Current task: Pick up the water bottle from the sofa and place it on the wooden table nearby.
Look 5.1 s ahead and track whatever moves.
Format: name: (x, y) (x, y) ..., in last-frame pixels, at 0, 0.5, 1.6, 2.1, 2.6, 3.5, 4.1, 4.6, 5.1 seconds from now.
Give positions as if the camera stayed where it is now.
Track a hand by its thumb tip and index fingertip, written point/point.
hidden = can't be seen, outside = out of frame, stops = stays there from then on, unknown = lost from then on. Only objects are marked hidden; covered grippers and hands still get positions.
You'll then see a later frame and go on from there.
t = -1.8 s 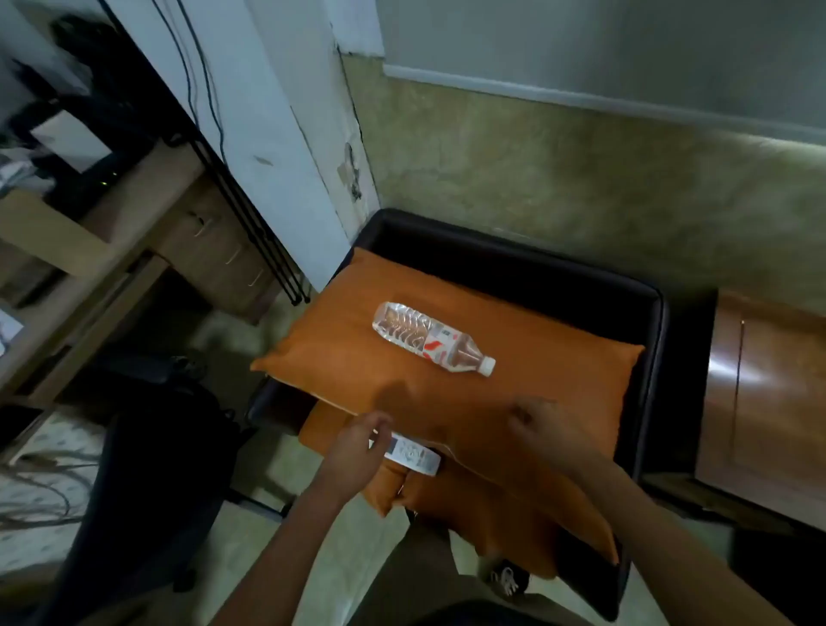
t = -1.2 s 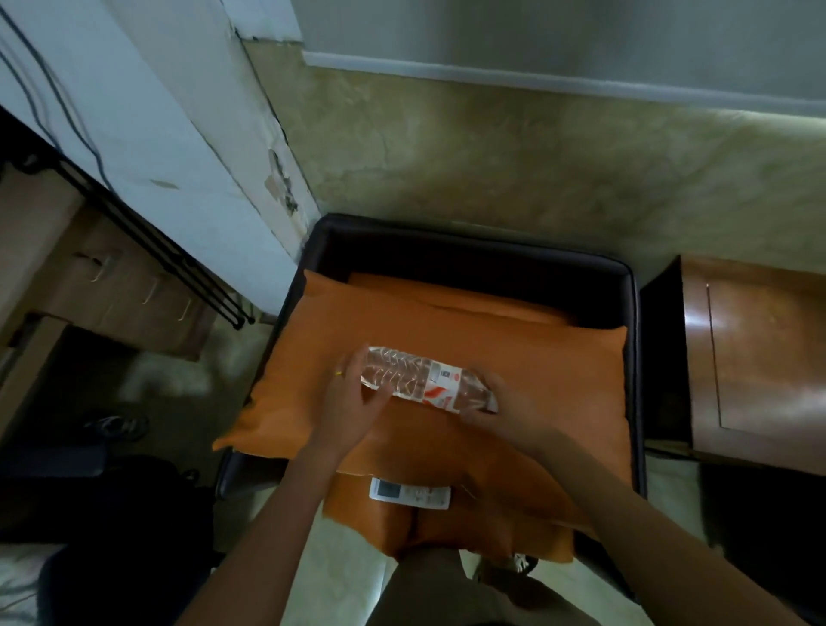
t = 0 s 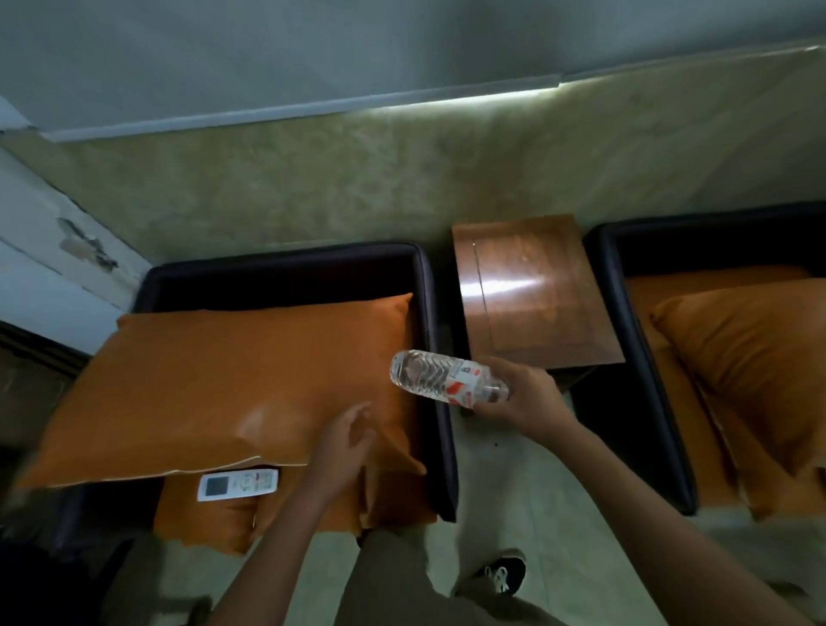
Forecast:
clear plastic water bottle: (448, 379) (515, 324) (515, 224) (504, 218) (494, 217) (479, 208) (472, 206) stops
left hand: (371, 429)/(371, 403) (456, 361)/(450, 339) (506, 253)/(486, 233) (495, 243)/(478, 228) (487, 251)/(474, 236) (477, 241)/(465, 227) (471, 255)/(458, 240) (498, 326)/(483, 312) (481, 427)/(466, 420)
right hand: (472, 407)/(477, 361) (534, 345)/(535, 311) (534, 223)/(532, 194) (512, 224)/(521, 197) (498, 238)/(503, 216) (491, 244)/(489, 219) (493, 257)/(489, 236) (506, 312)/(488, 296) (509, 357)/(501, 360)

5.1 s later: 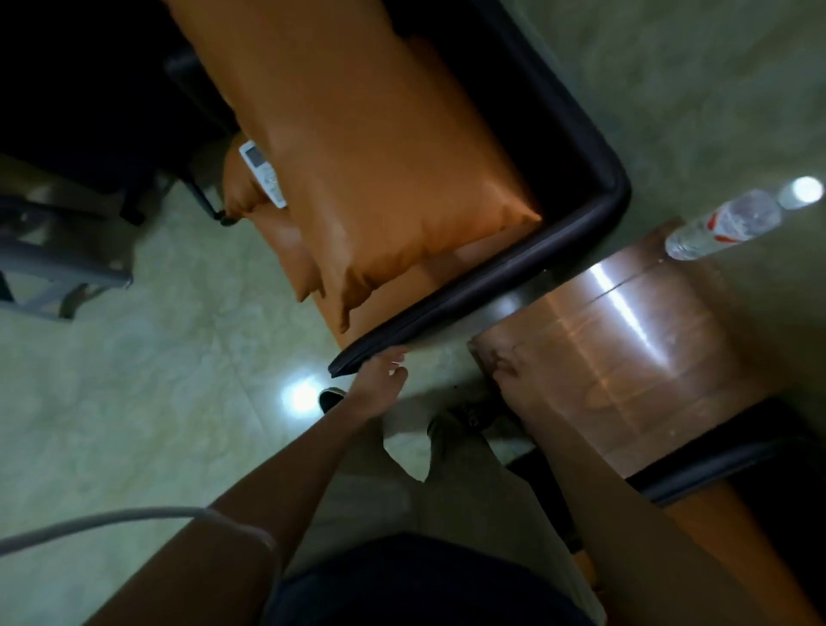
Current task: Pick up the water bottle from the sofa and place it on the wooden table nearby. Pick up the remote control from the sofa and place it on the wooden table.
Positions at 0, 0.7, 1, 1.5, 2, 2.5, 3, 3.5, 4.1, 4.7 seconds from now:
white remote control: (263, 174) (263, 174) (263, 174) (263, 174) (259, 165) (278, 176) (237, 195) (173, 266) (215, 414) (354, 513)
left hand: (403, 369)/(407, 350) (120, 422)/(134, 402) (69, 419)/(85, 405) (66, 256)/(81, 242) (105, 178)/(120, 173) (103, 170)/(120, 170) (113, 166)/(131, 168) (84, 178)/(99, 184) (149, 301)/(166, 305) (325, 485)/(355, 480)
right hand: (495, 370)/(493, 362) (280, 384)/(281, 381) (215, 333)/(214, 332) (216, 210)/(228, 215) (208, 164)/(234, 142) (252, 175)/(250, 141) (191, 180)/(210, 156) (107, 246)/(141, 230) (146, 421)/(189, 411) (305, 536)/(333, 536)

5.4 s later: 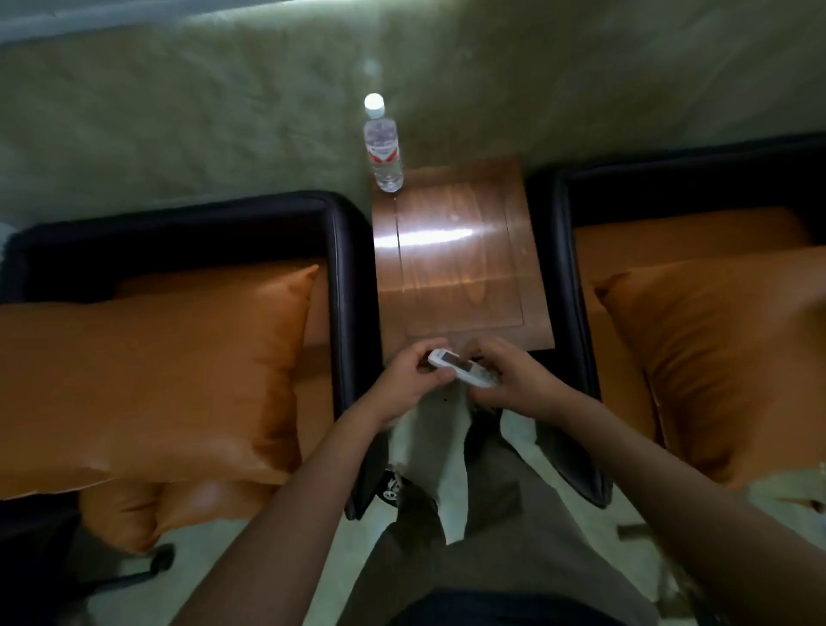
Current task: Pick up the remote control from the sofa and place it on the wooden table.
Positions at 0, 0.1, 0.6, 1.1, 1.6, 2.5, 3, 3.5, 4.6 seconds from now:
white remote control: (462, 368) (470, 338) (481, 240) (463, 214) (464, 200) (450, 191) (429, 199) (418, 196) (420, 199)
left hand: (450, 376)/(447, 349) (458, 348)/(452, 322) (456, 253)/(443, 228) (446, 224)/(427, 203) (457, 229)/(428, 207) (450, 224)/(421, 209) (441, 231)/(418, 206) (425, 226)/(406, 200) (435, 343)/(413, 325)
right hand: (470, 394)/(462, 364) (478, 360)/(470, 328) (502, 254)/(492, 233) (481, 224)/(473, 207) (487, 235)/(500, 195) (480, 225)/(478, 198) (455, 220)/(443, 197) (443, 223)/(431, 195) (481, 326)/(464, 308)

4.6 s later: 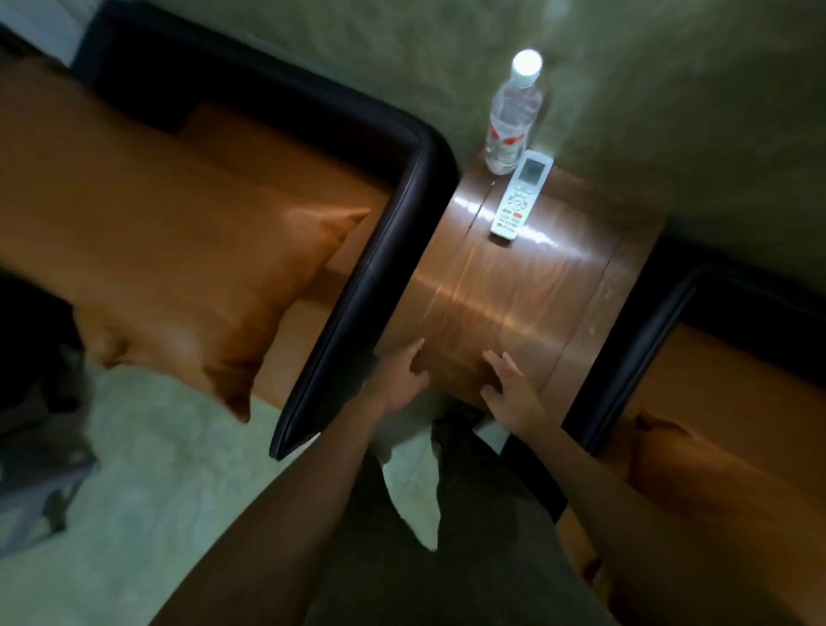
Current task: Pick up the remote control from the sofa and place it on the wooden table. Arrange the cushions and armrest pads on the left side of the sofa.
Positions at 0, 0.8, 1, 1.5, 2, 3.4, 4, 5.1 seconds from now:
large orange back cushion: (148, 239) (148, 239) (148, 239) (148, 239) (148, 239) (133, 198) (164, 174) (183, 104)
left hand: (429, 373)/(422, 337) (171, 613)/(179, 580) outside outside outside (48, 219)/(36, 157) (107, 153)/(105, 101) (140, 74)/(151, 41)
right hand: (487, 385)/(484, 353) (293, 506)/(291, 488) (198, 569)/(201, 542) (111, 529)/(115, 512) outside (81, 252)/(94, 196) (124, 169)/(165, 128) (189, 98)/(209, 90)

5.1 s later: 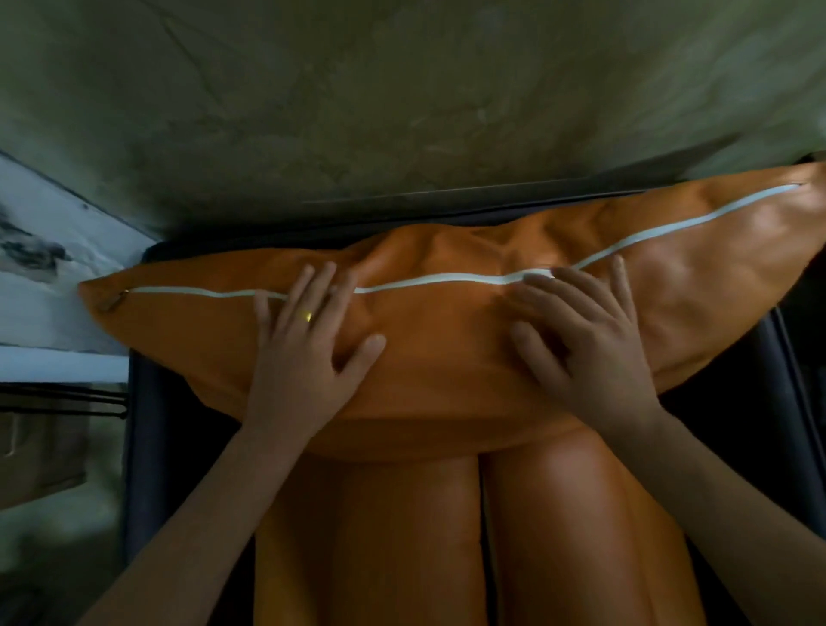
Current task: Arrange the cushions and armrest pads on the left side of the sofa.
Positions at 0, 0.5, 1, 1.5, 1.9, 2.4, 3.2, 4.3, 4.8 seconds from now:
large orange back cushion: (445, 336) (447, 314) (452, 316) (446, 321) (464, 328) (478, 336) (303, 438) stops
small orange armrest pad: (407, 542) (407, 542) (407, 542) (407, 542) (407, 542) (407, 542) outside outside outside
left hand: (378, 332)/(348, 271) (385, 324)/(355, 271) (289, 300)/(251, 259) (338, 279)/(322, 249) (351, 401)/(295, 361) (402, 417)/(333, 378) (339, 609)/(325, 575) outside outside
right hand: (519, 320)/(517, 289) (501, 303)/(509, 254) (621, 233)/(648, 192) (544, 252)/(533, 218) (576, 360)/(640, 321) (563, 387)/(617, 340) (427, 604)/(447, 536) (319, 610)/(321, 526) (330, 497)/(331, 427)

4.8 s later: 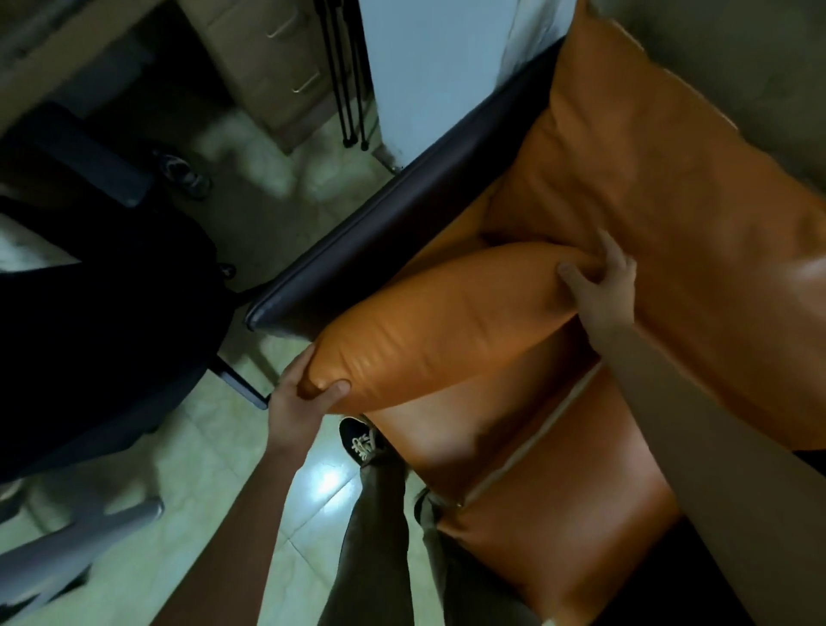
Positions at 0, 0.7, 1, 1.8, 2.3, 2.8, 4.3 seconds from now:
small orange armrest pad: (452, 323) (414, 308) (403, 300) (428, 275) (426, 275) (432, 266) (477, 292)
small orange armrest pad: (574, 497) (574, 497) (574, 497) (574, 497) (574, 497) (574, 497) (638, 553)
left hand: (351, 386)/(320, 343) (326, 371)/(282, 349) (356, 374)/(281, 333) (388, 336)/(307, 308) (381, 358)/(350, 301) (423, 335)/(398, 292) (615, 542)/(616, 492)
right hand: (564, 262)/(599, 230) (480, 254)/(497, 196) (458, 265)/(488, 194) (466, 248)/(501, 195) (460, 263)/(488, 225) (515, 330)/(520, 282) (643, 599)/(711, 619)

